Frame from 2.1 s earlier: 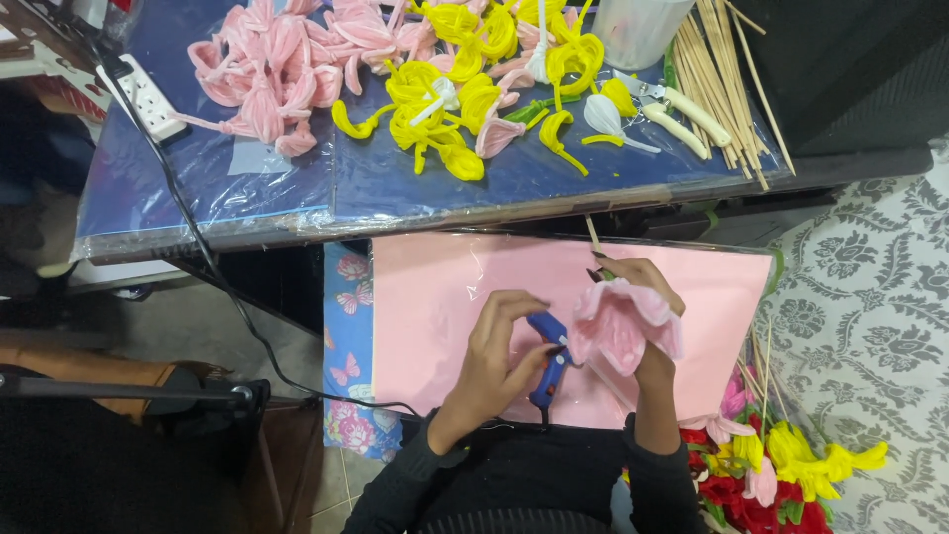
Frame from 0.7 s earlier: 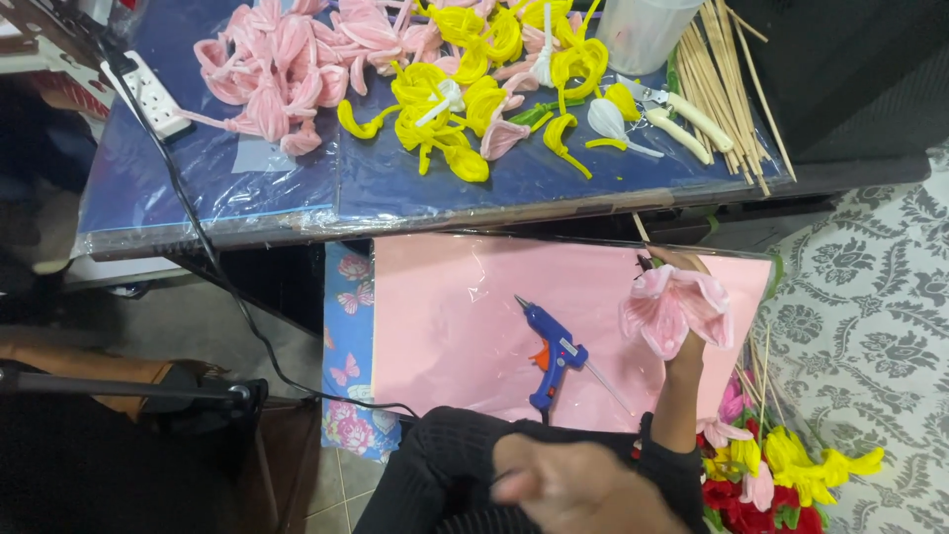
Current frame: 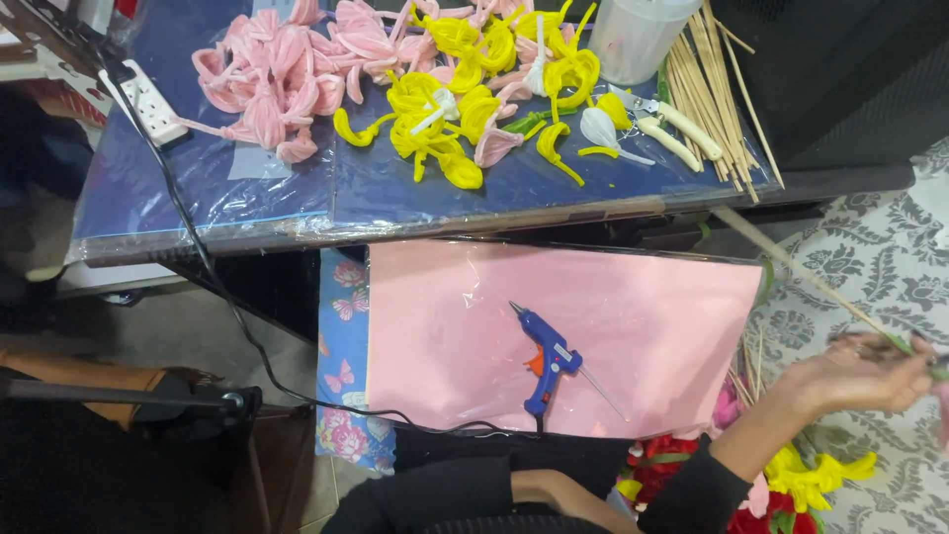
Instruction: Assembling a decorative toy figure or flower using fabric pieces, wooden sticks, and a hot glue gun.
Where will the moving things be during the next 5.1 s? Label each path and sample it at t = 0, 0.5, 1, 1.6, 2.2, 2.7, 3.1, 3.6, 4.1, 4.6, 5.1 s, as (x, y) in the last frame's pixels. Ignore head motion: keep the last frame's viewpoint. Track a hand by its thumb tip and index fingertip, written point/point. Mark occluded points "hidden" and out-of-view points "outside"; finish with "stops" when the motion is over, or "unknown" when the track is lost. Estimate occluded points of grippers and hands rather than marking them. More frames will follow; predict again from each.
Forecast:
pink flower on wooden stick: (927, 360) (780, 469) stops
pink fuzzy petal: (297, 150) (297, 150) (297, 150) (297, 150) (297, 150) (297, 150) (307, 152) (489, 266) (534, 328) (561, 326) (508, 294)
right hand: (923, 354)/(908, 344) (751, 413)/(775, 398) (809, 424)/(795, 395) (873, 353)/(901, 347) (932, 364)/(923, 368) unknown

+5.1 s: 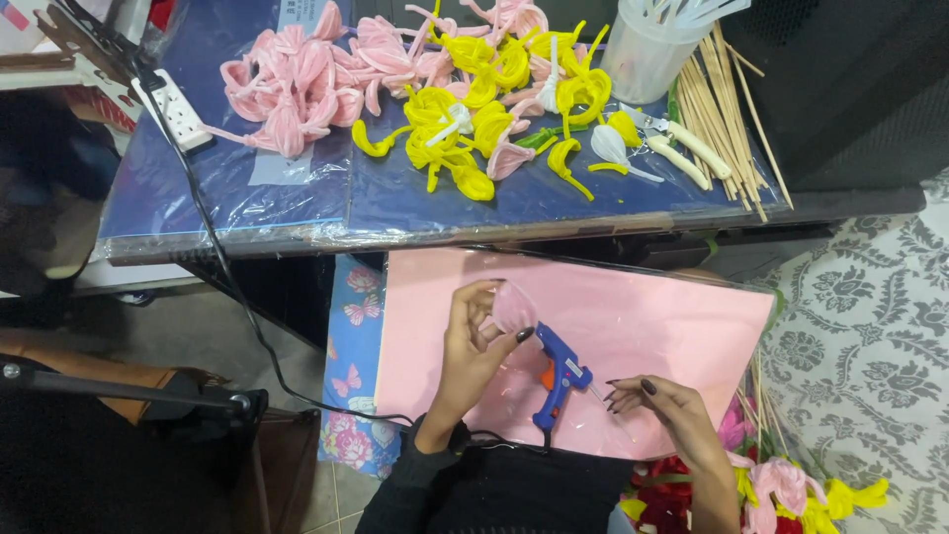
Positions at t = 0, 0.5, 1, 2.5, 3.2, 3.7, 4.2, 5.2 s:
blue hot glue gun: (564, 366) (564, 366) (564, 366) (564, 366) (564, 366) (564, 366) (564, 366) (578, 394)
pink fuzzy petal: (513, 307) (503, 302) (550, 335) (591, 376) (574, 363) (581, 360) (480, 289) (476, 307)
left hand: (521, 333)/(496, 288) (512, 327)/(493, 277) (532, 349)/(543, 339) (571, 395)/(585, 382) (559, 375)/(563, 369) (552, 364)/(546, 376) (484, 312)/(475, 316) (476, 328)/(460, 324)
right hand: (640, 385)/(615, 382) (599, 386)/(575, 381) (586, 357)/(563, 331) (578, 381)/(535, 353) (587, 351)/(561, 368) (600, 320)/(537, 333) (582, 428)/(572, 448) (577, 412)/(579, 365)

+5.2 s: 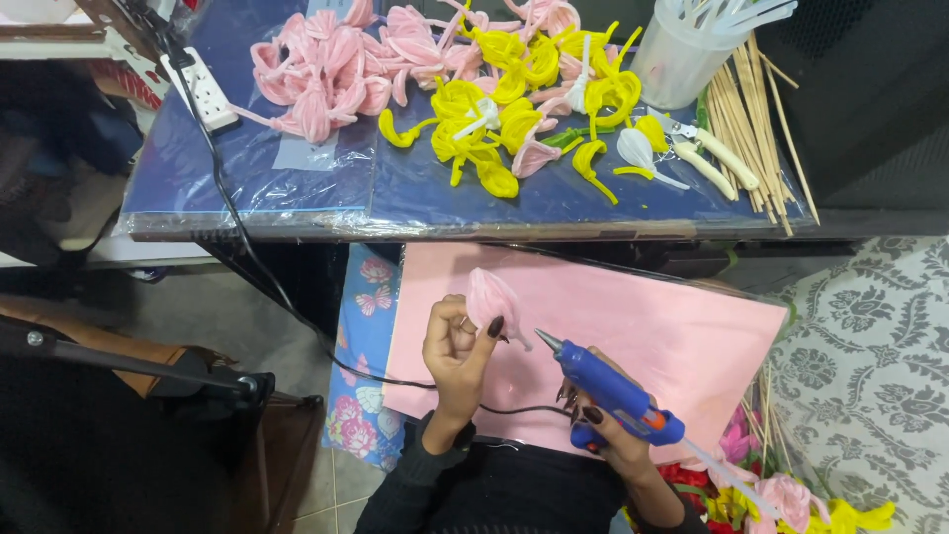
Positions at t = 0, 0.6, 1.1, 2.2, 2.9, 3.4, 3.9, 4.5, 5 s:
pink fuzzy petal: (491, 303) (508, 319) (509, 321) (512, 322) (511, 323) (511, 324) (511, 324) (505, 322) (502, 321)
left hand: (495, 323)/(479, 317) (507, 337)/(491, 336) (510, 340)/(492, 339) (511, 342)/(494, 342) (511, 344)/(495, 341) (513, 344)/(496, 344) (512, 344)/(495, 342) (508, 342)/(490, 341) (504, 341)/(486, 340)
right hand: (588, 414)/(592, 367) (596, 404)/(595, 393) (597, 403)/(598, 385) (591, 397)/(585, 399) (591, 396)/(586, 409) (593, 396)/(586, 403) (592, 401)/(590, 415) (589, 404)/(589, 413) (587, 402)/(583, 407)

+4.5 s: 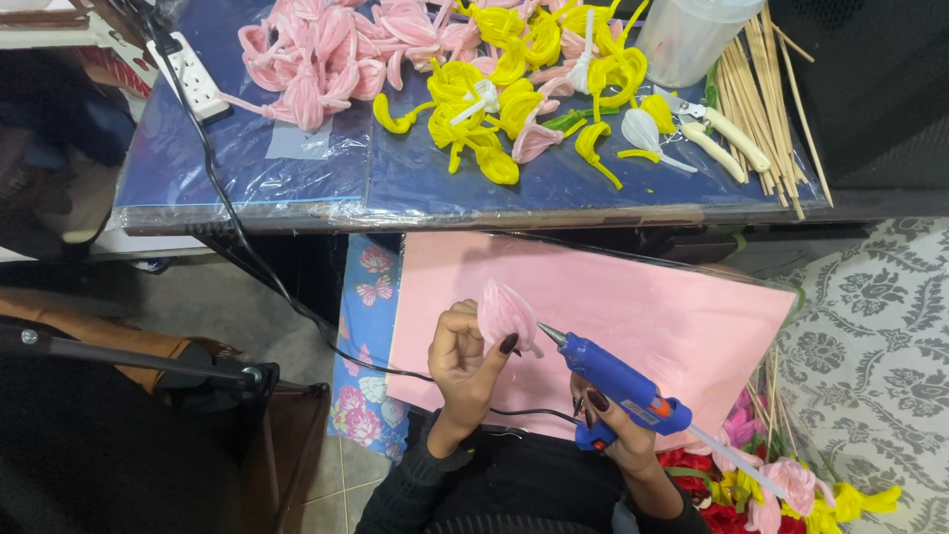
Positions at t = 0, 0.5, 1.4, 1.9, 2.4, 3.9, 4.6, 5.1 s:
blue hot glue gun: (617, 384) (615, 384) (608, 386) (606, 387) (601, 389) (566, 380) stops
pink fuzzy petal: (506, 314) (502, 313) (495, 312) (493, 311) (488, 310) (445, 292) (406, 301) (472, 288)
pink fuzzy petal: hidden hidden hidden hidden hidden hidden (334, 75) (579, 249)
left hand: (508, 334)/(490, 334) (505, 334)/(486, 333) (499, 331)/(479, 330) (494, 330)/(476, 330) (489, 329)/(471, 330) (447, 312)/(431, 314) (410, 319)/(397, 325) (469, 309)/(460, 310)
right hand: (593, 394)/(592, 404) (590, 393)/(587, 398) (587, 397)/(582, 389) (585, 400)/(582, 381) (582, 401)/(589, 373) (601, 398)/(582, 407) (373, 93)/(345, 85) (569, 268)/(606, 202)

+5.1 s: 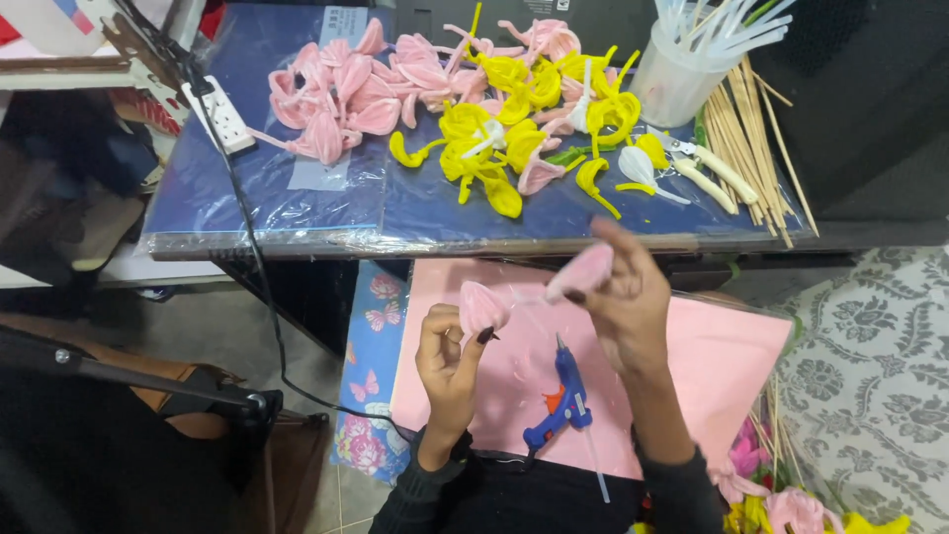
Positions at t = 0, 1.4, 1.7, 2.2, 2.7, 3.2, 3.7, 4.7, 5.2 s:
pink fuzzy petal: (482, 309) (537, 324) (536, 325) (536, 327) (536, 327) (532, 321) (537, 321) (547, 333) (550, 340)
pink fuzzy petal: (581, 273) (601, 340) (598, 343) (592, 347) (614, 343) (608, 332) (596, 342) (598, 350) (602, 353)
left hand: (479, 329)/(470, 330) (529, 341)/(521, 337) (531, 344)/(523, 339) (530, 348)/(523, 343) (529, 347)/(522, 343) (528, 338)/(522, 334) (528, 338)/(523, 335) (539, 352)/(532, 346) (541, 356)/(534, 353)
right hand: (573, 290)/(605, 230) (604, 349)/(613, 336) (601, 353)/(598, 345) (598, 358)/(593, 347) (621, 356)/(621, 326) (613, 346)/(611, 335) (610, 349)/(602, 341) (618, 354)/(605, 344) (616, 354)/(604, 351)

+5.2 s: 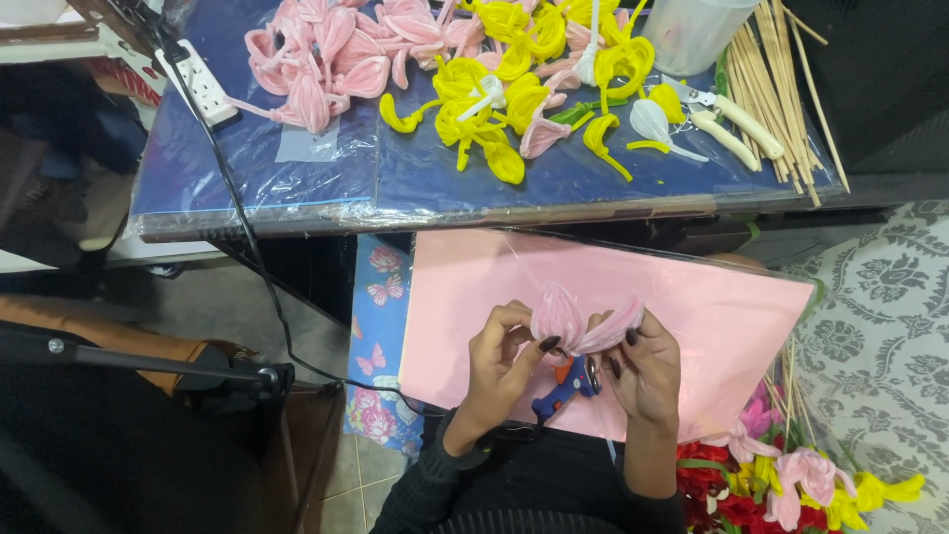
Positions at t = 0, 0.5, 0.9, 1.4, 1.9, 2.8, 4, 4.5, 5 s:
pink fuzzy petal: (556, 317) (559, 321) (566, 320) (565, 318) (554, 323) (552, 328) (538, 349) (580, 404) (582, 433)
pink fuzzy petal: (611, 328) (610, 330) (611, 330) (613, 326) (602, 325) (597, 328) (581, 336) (627, 364) (627, 407)
left hand: (546, 335)/(539, 331) (547, 340)/(541, 336) (556, 343)/(554, 334) (564, 344)/(569, 345) (557, 344)/(561, 351) (561, 350)/(561, 360) (551, 356)/(534, 373) (571, 353)/(580, 344) (574, 381)/(586, 363)
right hand: (626, 330)/(613, 326) (628, 334)/(616, 334) (629, 336)/(619, 329) (631, 330)/(619, 318) (618, 328)/(603, 314) (613, 334)/(601, 327) (593, 342)/(577, 330) (601, 406)/(606, 379) (618, 403)/(621, 401)

